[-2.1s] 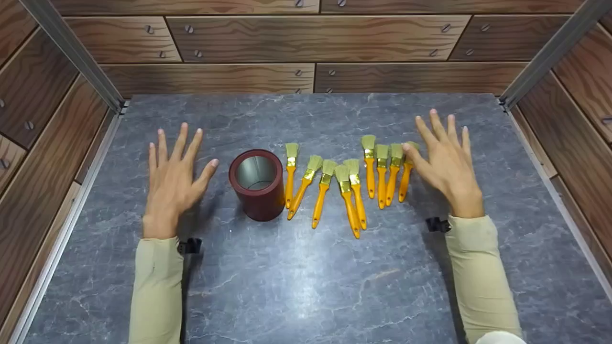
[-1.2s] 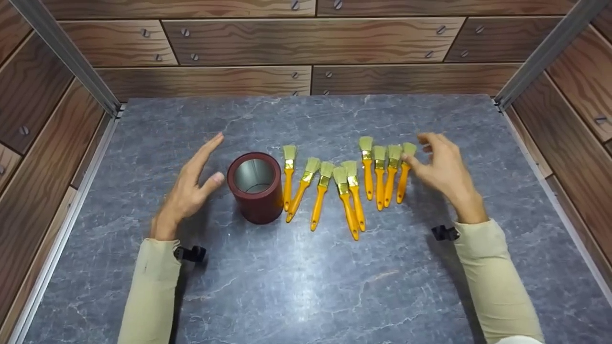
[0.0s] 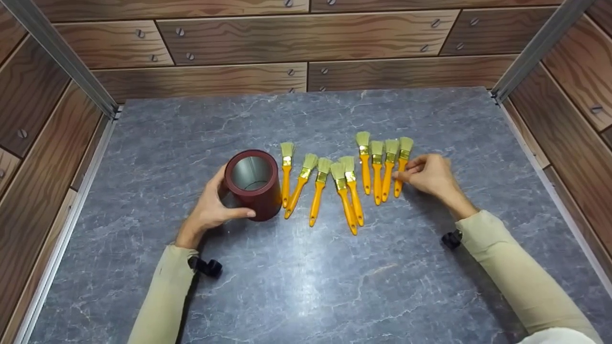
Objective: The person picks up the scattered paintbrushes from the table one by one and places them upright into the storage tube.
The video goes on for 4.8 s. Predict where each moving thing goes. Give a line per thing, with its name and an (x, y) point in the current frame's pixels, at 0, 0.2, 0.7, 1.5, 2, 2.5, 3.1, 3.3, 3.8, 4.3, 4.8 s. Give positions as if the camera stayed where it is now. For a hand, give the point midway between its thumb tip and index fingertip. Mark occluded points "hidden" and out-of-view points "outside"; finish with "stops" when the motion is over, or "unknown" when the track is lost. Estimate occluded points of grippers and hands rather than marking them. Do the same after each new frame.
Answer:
yellow-handled paintbrush: (402, 168) (403, 168) (404, 165) (406, 153) (390, 144) (359, 136) (312, 127) (298, 126) (267, 129) (253, 139) (249, 177)
right hand: (406, 178) (407, 178) (409, 177) (408, 163) (393, 159) (364, 153) (320, 145) (308, 145) (279, 147) (266, 154) (264, 158)

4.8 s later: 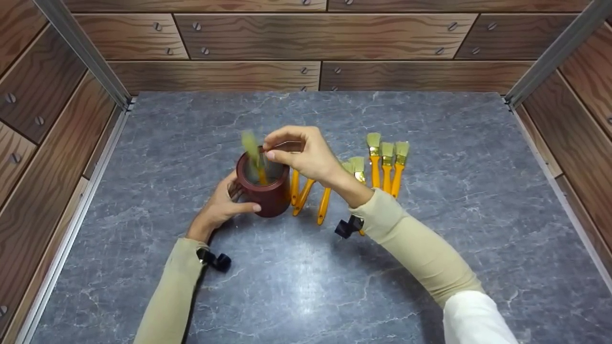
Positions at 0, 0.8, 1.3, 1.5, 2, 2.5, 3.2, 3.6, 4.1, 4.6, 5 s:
yellow-handled paintbrush: (398, 171) (398, 171) (398, 171) (398, 171) (398, 171) (399, 172) (401, 174) (402, 174) (401, 171) (403, 168) (402, 159)
right hand: (276, 155) (323, 147) (363, 147) (374, 150) (394, 162) (403, 177) (406, 181) (407, 182) (407, 180) (408, 177) (405, 169)

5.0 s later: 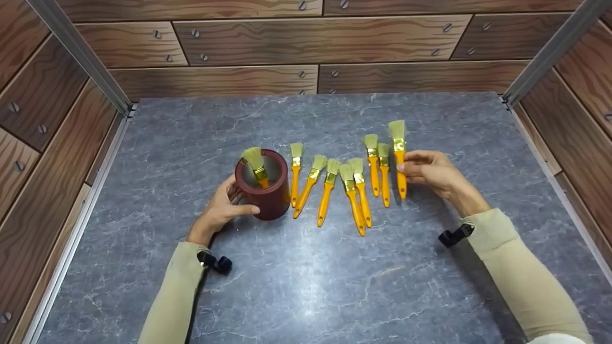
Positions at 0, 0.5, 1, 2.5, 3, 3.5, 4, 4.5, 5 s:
yellow-handled paintbrush: (400, 160) (387, 153) (369, 145) (292, 134) (273, 134) (268, 154) (262, 174) stops
right hand: (404, 169) (391, 164) (374, 158) (301, 148) (282, 146) (280, 150) (288, 149) (318, 148) (352, 157)

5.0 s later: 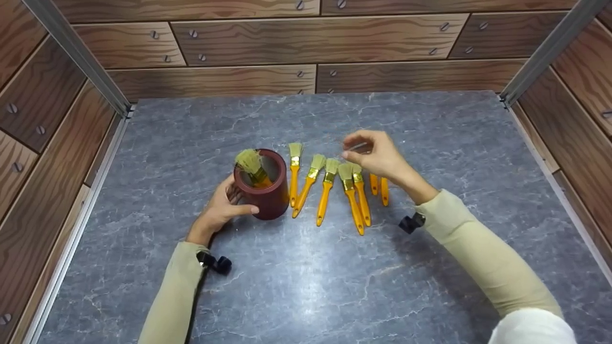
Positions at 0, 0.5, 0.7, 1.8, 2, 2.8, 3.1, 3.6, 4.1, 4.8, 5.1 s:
yellow-handled paintbrush: (384, 175) (384, 175) (384, 175) (383, 172) (384, 171) (386, 168) (385, 162) (378, 151) (365, 141) (333, 133) (317, 127)
right hand: (350, 156) (377, 171) (386, 176) (389, 182) (390, 181) (394, 177) (391, 172) (384, 162) (371, 151) (341, 146) (324, 141)

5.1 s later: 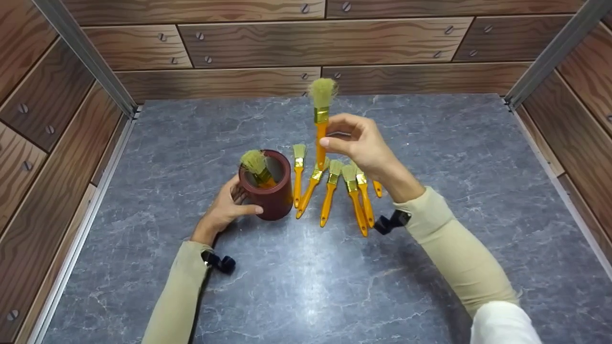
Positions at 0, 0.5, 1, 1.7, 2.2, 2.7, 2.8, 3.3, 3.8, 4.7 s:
yellow-handled paintbrush: (321, 128) (297, 116) (275, 121) (270, 167) stops
right hand: (328, 142) (305, 131) (284, 136) (276, 142) (285, 141) (312, 141) (320, 141) (348, 143) (367, 157) (380, 173)

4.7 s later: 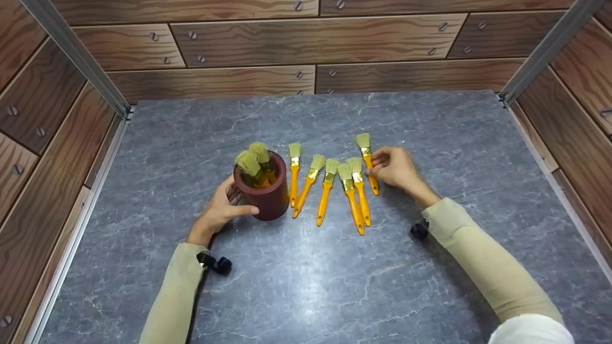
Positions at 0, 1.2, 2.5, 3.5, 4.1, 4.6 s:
yellow-handled paintbrush: (369, 163) (370, 159) (355, 140) (302, 136) (268, 141) (251, 150)
right hand: (376, 171) (378, 168) (360, 153) (310, 153) (278, 155) (261, 162)

